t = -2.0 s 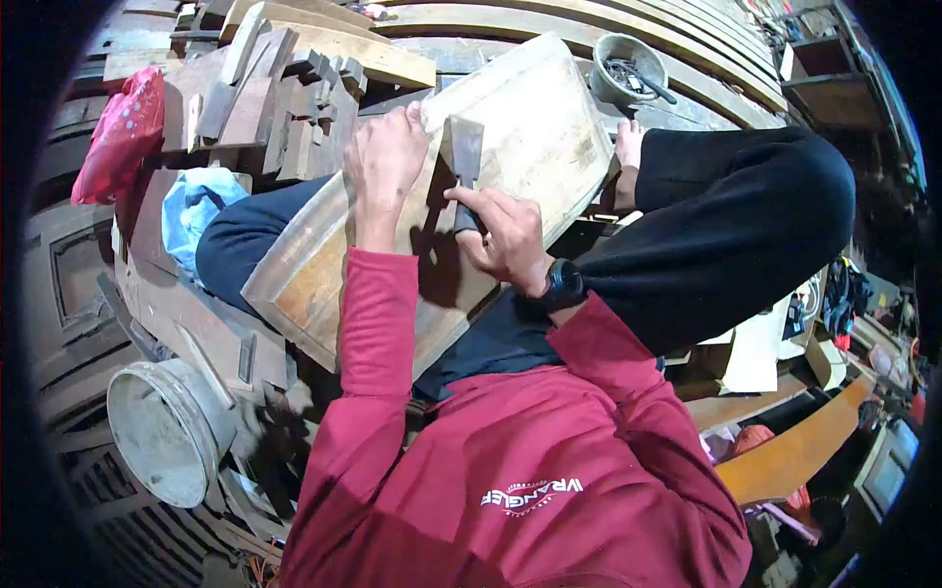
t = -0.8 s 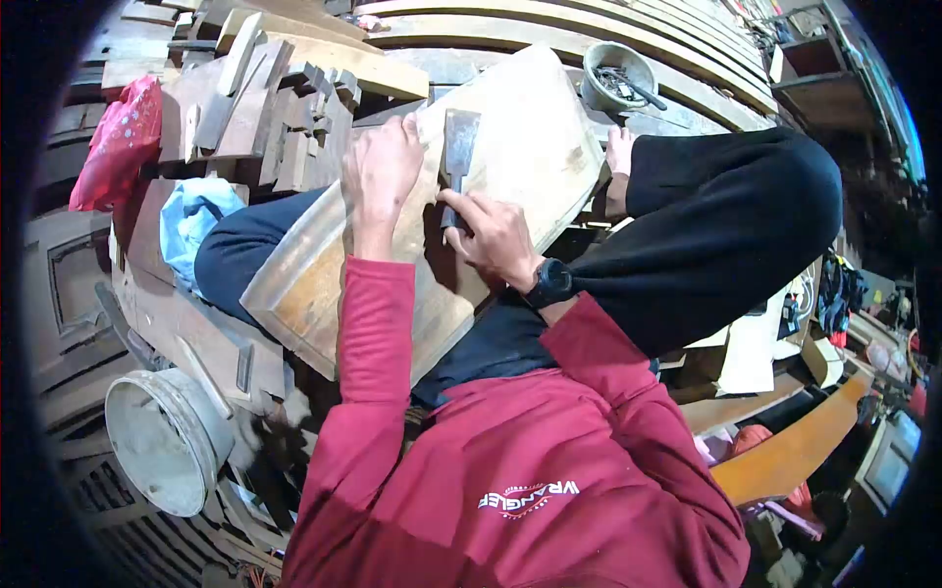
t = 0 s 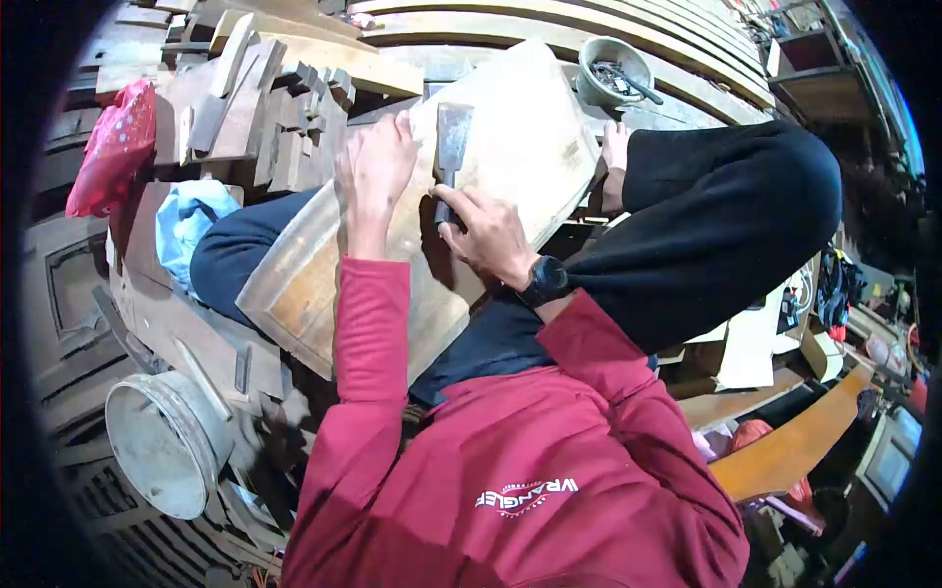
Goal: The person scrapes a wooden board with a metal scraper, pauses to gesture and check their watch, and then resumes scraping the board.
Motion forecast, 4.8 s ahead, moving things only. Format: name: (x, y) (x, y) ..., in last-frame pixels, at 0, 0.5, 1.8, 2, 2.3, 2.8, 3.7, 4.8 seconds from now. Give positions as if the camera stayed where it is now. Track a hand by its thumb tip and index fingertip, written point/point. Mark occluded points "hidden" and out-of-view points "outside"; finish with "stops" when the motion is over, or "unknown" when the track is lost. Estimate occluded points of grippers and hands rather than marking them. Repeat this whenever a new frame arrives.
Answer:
metal scraper with dark handle: (450, 159) (450, 173) (456, 172) (455, 179) (455, 186) (456, 180) (458, 164) (462, 154)
right hand: (453, 219)/(437, 192) (451, 231)/(435, 203) (448, 228)/(439, 196) (454, 230)/(439, 202) (448, 239)/(439, 208) (450, 236)/(439, 205) (447, 222)/(441, 192) (453, 216)/(443, 186)

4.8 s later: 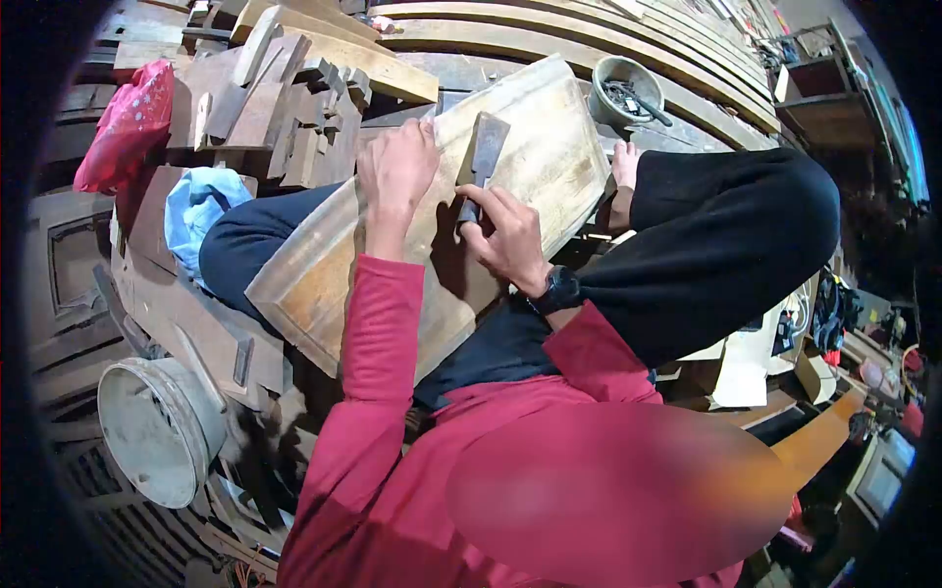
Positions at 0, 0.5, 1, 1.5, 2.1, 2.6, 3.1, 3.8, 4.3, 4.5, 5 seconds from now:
right hand: (470, 223)/(464, 194) (466, 223)/(460, 193) (468, 223)/(460, 185) (472, 222)/(464, 182) (475, 213)/(467, 176) (473, 207)/(469, 167) (482, 209)/(471, 169) (477, 222)/(468, 180) (470, 222)/(466, 180) (475, 219)/(462, 181) (474, 226)/(458, 186)

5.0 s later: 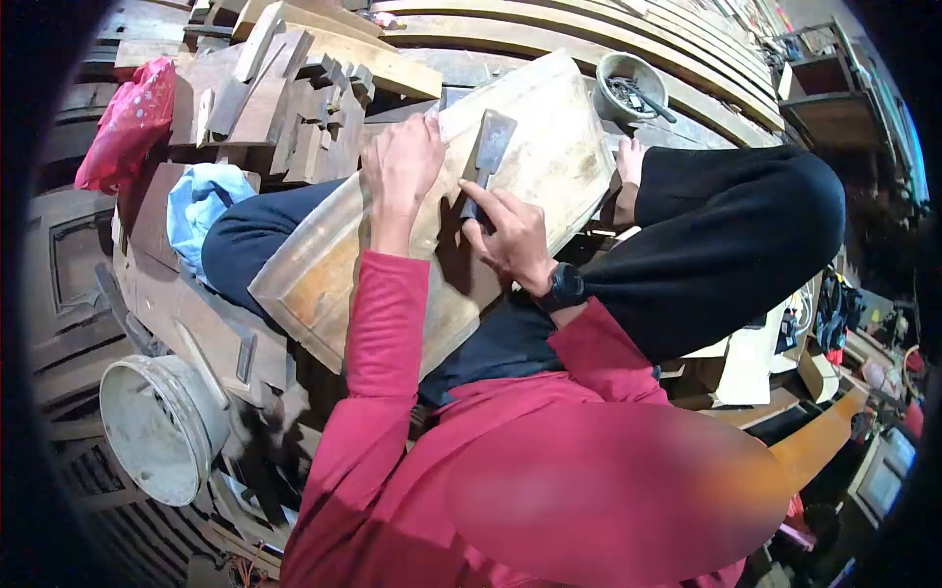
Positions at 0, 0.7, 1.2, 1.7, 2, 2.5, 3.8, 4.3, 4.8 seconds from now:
left hand: (433, 115)/(420, 132) (434, 115)/(420, 129) (432, 118)/(419, 134) (434, 113)/(420, 131) (453, 119)/(418, 134) (462, 129)/(418, 120) (454, 131)/(422, 133) (460, 127)/(420, 109) (458, 124)/(421, 110)
right hand: (479, 221)/(464, 181) (474, 228)/(456, 190) (471, 230)/(461, 193) (473, 227)/(462, 193) (466, 216)/(465, 182) (458, 220)/(457, 185) (503, 428)/(464, 395) (687, 390)/(739, 341) (714, 281)/(752, 266)

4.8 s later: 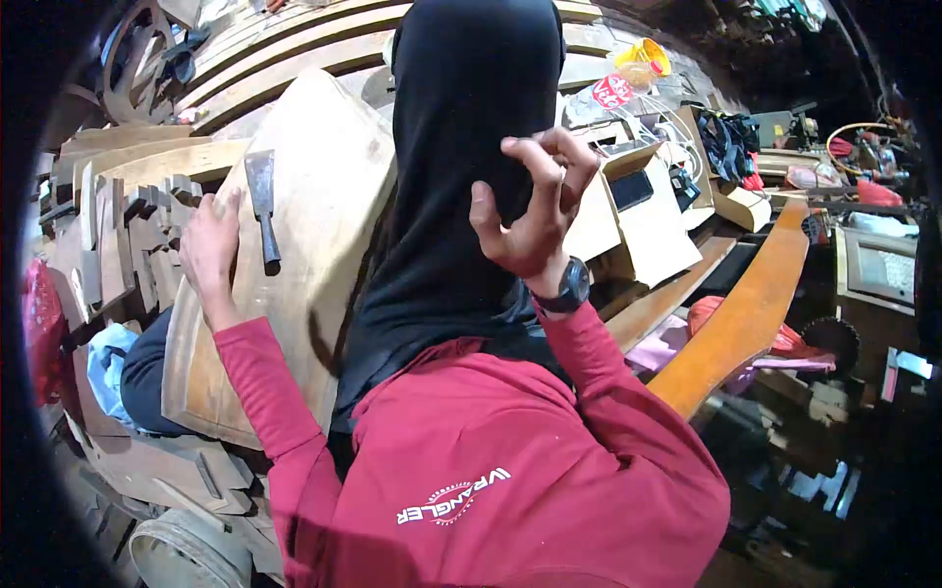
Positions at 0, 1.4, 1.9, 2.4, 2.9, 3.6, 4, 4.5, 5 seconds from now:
left hand: (234, 192)/(208, 197) (234, 196)/(214, 207) (232, 195)/(216, 213) (234, 194)/(217, 208) (223, 193)/(216, 206) (204, 182)/(214, 205) (180, 191)/(203, 200) (183, 190)/(204, 198) (193, 185)/(208, 200)
right hand: (480, 185)/(502, 144) (682, 146)/(681, 134) (710, 145)/(712, 118) unknown

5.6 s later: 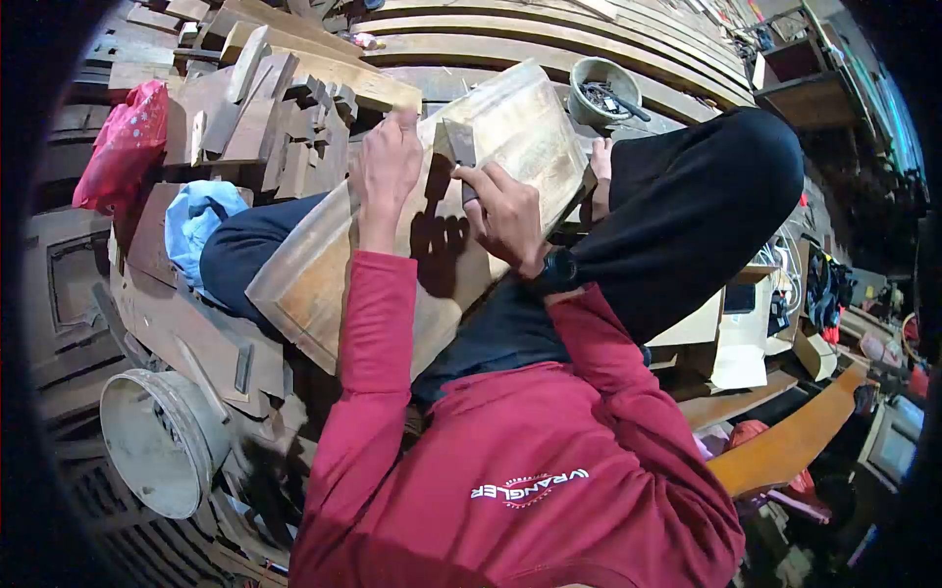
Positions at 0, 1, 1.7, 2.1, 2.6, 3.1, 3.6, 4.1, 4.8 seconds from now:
metal scraper with dark handle: (465, 162) (468, 153) (470, 152) (468, 147) (477, 139) (476, 136) (472, 143) (470, 150) (466, 152)
right hand: (465, 199)/(460, 174) (468, 189)/(458, 164) (476, 186)/(464, 164) (473, 187)/(460, 164) (478, 180)/(470, 144) (474, 177)/(474, 140) (468, 187)/(464, 157) (468, 192)/(461, 166) (471, 191)/(462, 167)

